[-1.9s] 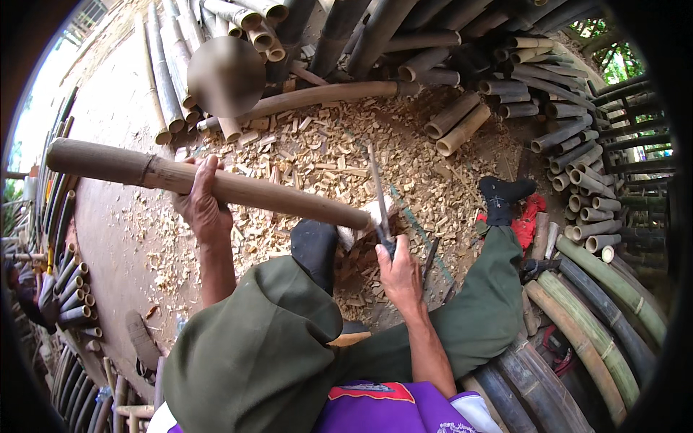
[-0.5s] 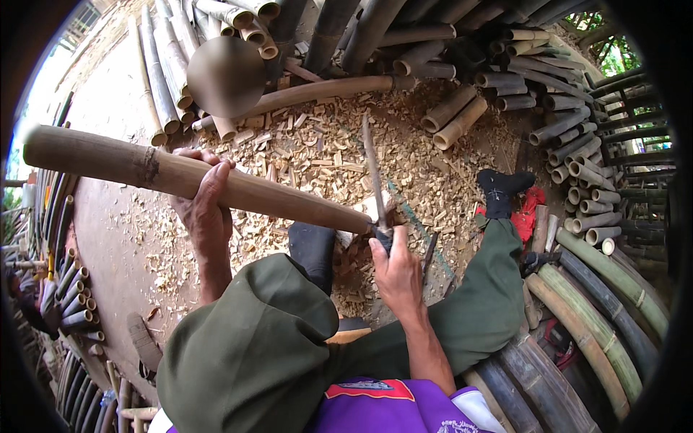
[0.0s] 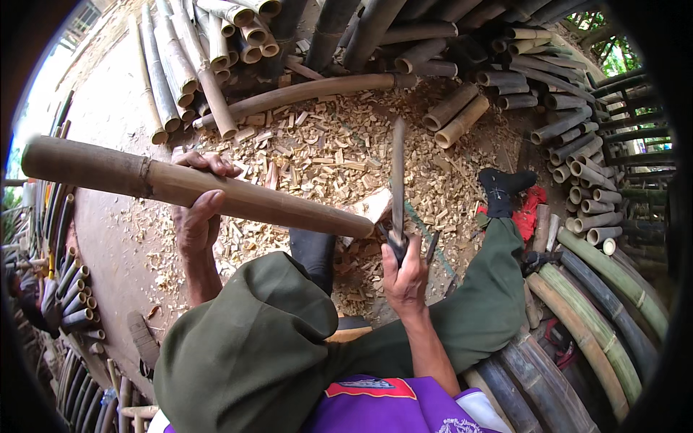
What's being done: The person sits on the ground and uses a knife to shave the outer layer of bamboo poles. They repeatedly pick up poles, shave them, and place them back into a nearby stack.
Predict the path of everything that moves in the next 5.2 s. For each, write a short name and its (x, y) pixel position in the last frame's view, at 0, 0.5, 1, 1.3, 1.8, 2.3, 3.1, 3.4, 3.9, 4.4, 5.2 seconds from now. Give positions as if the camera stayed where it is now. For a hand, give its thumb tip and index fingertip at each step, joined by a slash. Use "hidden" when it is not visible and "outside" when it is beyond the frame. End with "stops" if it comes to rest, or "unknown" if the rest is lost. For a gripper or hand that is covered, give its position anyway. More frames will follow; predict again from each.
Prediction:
knife with black handle: (397, 200) (393, 215) (397, 208) (399, 212) (395, 212) (393, 209) (386, 210) (383, 196) (389, 206) (377, 212) (376, 211)
tan bamboo pole with darker end: (206, 192) (242, 175) (255, 117) stops
tan bamboo pole with one node: (201, 67) (201, 67) (199, 66) (187, 66) (226, 164) (225, 177) (215, 179) (211, 187) stops
left hand: (220, 192)/(201, 158) (217, 166)/(218, 171) (239, 99)/(213, 104) (227, 98)/(233, 93) (208, 135)/(203, 135) (209, 148)/(199, 151) (206, 164)/(194, 147) (191, 159)/(177, 161) (203, 165)/(188, 149) (197, 149)/(179, 154) (190, 155)/(177, 150)
right hand: (388, 243)/(398, 242) (383, 244)/(390, 244) (386, 243)/(392, 243) (387, 245)/(396, 242) (382, 245)/(392, 242) (383, 244)/(397, 238) (376, 245)/(389, 241) stops

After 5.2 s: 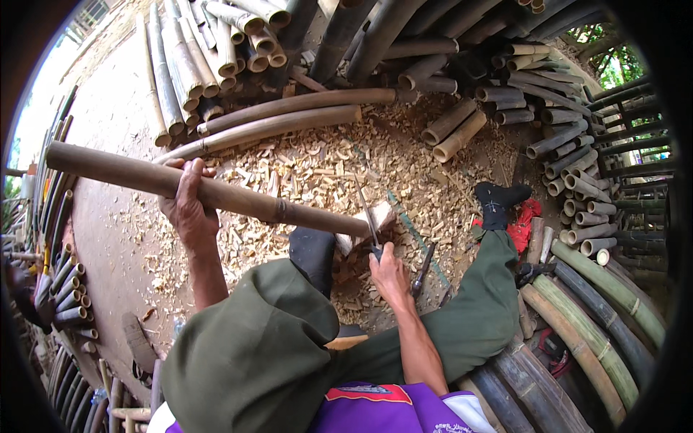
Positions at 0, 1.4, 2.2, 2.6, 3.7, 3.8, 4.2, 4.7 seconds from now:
knife with black handle: (370, 224) (370, 207) (372, 225) (395, 229) (432, 221) (521, 215) (400, 238) (411, 265)
tan bamboo pole with one node: (213, 193) (205, 204) (194, 181) (247, 117) (353, 274) (346, 278) (287, 143) (272, 127)
left hand: (195, 164)/(181, 159) (174, 175)/(167, 171) (210, 180)/(193, 129) (228, 103)/(222, 35) (388, 332)/(356, 243) (383, 341)/(343, 247) (282, 194)/(261, 41) (249, 119)/(212, 106)
right hand: (371, 256)/(384, 255) (369, 252)/(384, 248) (369, 262)/(384, 257) (384, 284)/(393, 264) (422, 293)/(424, 286) (454, 323)/(453, 305) (392, 285)/(399, 279) (397, 285)/(393, 286)

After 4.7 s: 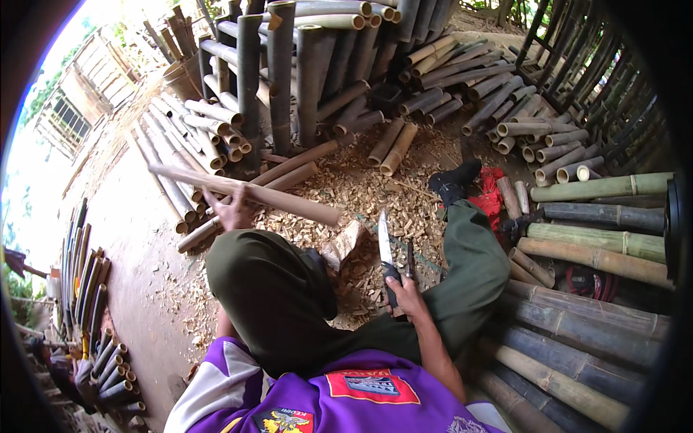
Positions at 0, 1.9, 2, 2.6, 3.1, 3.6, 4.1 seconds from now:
knife with black handle: (387, 258) (343, 242) (340, 241) (332, 214) (345, 217) (343, 243) (345, 243)
tan bamboo pole with one node: (247, 192) (219, 230) (219, 232) (216, 231) (215, 235) (212, 227) (216, 225)
left hand: (230, 189)/(204, 189) (195, 216)/(186, 212) (193, 216)/(185, 214) (193, 215)/(185, 210) (192, 216)/(182, 217) (195, 211)/(185, 209) (194, 212)/(190, 205)
right hand: (381, 278)/(381, 281) (350, 263)/(361, 261) (350, 263)/(361, 260) (342, 251)/(351, 241) (344, 253)/(353, 248) (350, 263)/(362, 260) (352, 262)/(364, 258)

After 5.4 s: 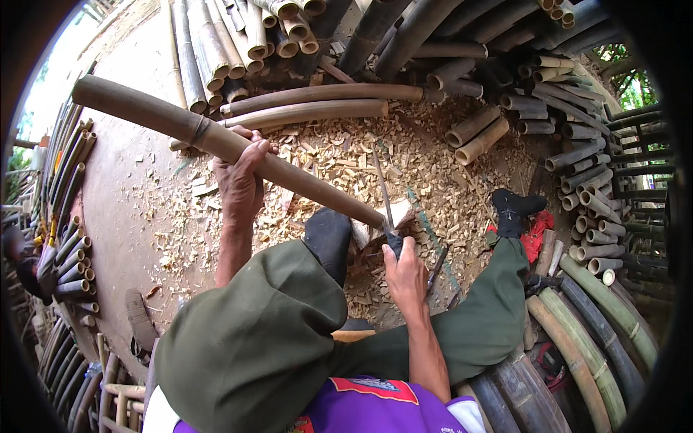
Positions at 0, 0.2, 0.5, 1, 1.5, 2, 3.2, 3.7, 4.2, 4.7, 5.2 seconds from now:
knife with black handle: (388, 208) (407, 210) (400, 195) (403, 212) (393, 225) (391, 218) (391, 227) (402, 221) (407, 246) stops
tan bamboo pole with one node: (235, 148) (239, 146) (238, 141) (237, 140) (240, 147) (246, 145) (237, 155) (360, 101) (483, 83) (528, 82) (541, 159)
left hand: (263, 145)/(249, 130) (268, 143)/(253, 128) (274, 143)/(261, 128) (279, 152)/(266, 126) (267, 130)/(247, 127) (264, 137)/(246, 128) (271, 174)/(257, 139) (395, 146)/(386, 102) (451, 213)/(455, 177) (577, 131)/(560, 96) (505, 163)/(488, 125)
right hand: (388, 245)/(401, 247) (391, 248)/(403, 247) (389, 246)/(403, 242) (389, 254)/(401, 252) (389, 253)/(402, 254) (391, 252)/(403, 252) (391, 259)/(403, 259) (392, 257)/(398, 259) (416, 250)/(439, 234) (405, 273)/(440, 246) (440, 297)/(457, 282)

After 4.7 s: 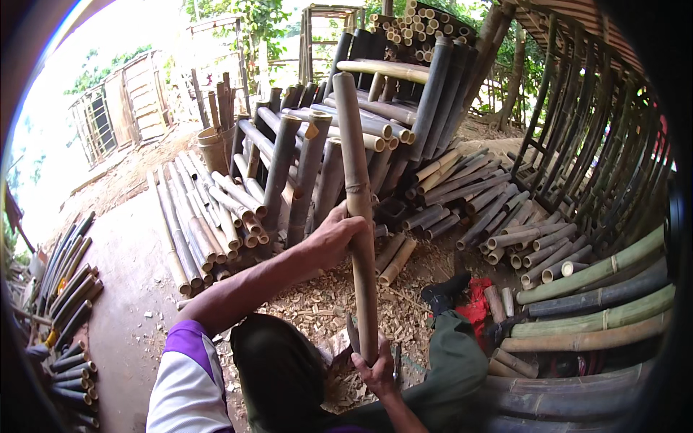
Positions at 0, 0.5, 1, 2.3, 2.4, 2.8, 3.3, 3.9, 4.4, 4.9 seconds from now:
knife with black handle: (353, 336) (353, 336) (353, 336) (353, 336) (353, 336) (353, 336) (353, 336) (369, 353) (363, 351) (363, 345)
tan bamboo pole with one node: (360, 216) (410, 247) (418, 126) hidden hidden hidden hidden hidden hidden hidden
brown bamboo pole: (238, 193) (238, 193) (238, 193) (238, 193) (238, 193) (238, 193) (238, 193) (239, 192) (229, 185) (256, 254)
left hand: (374, 224)/(370, 213) (362, 262)/(358, 250) (340, 349)/(336, 346) (339, 344)/(333, 337) (337, 344)/(332, 338) (268, 276)/(267, 277) (226, 212)/(221, 219) (265, 202)/(240, 188) (245, 204)/(241, 204) (258, 253)/(261, 255)
right hand: (353, 356)/(373, 334) (387, 364)/(400, 353) (448, 196)/(462, 184) outside outside outside (393, 329)/(393, 330) (365, 378)/(382, 369) (362, 376)/(375, 367) (361, 371)/(372, 363)

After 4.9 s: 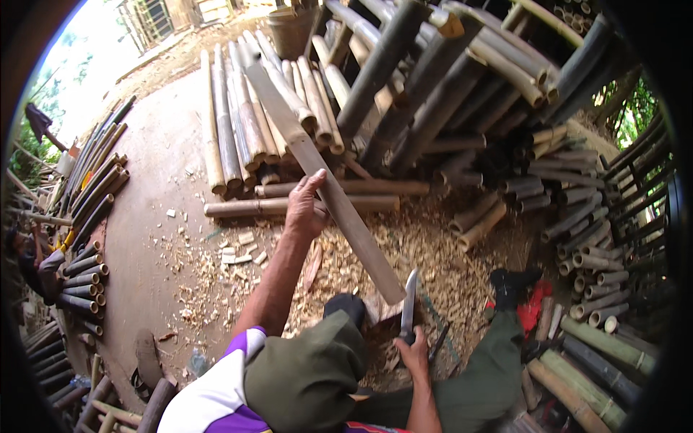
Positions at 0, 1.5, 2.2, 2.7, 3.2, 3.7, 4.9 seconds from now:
knife with black handle: (408, 311) (399, 311) (405, 291) (406, 290) (398, 308) stops
brown bamboo pole: (317, 173) (295, 225) (300, 226) (289, 235) (293, 229) (294, 224) (294, 221)
left hand: (320, 171)/(323, 172) (308, 213)/(296, 210) (314, 225)/(305, 210) (285, 206)/(272, 207) (295, 208)/(278, 202) (300, 207)/(284, 201) (297, 202)/(279, 194)
right hand: (395, 340)/(409, 333) (390, 326)/(402, 326) stops

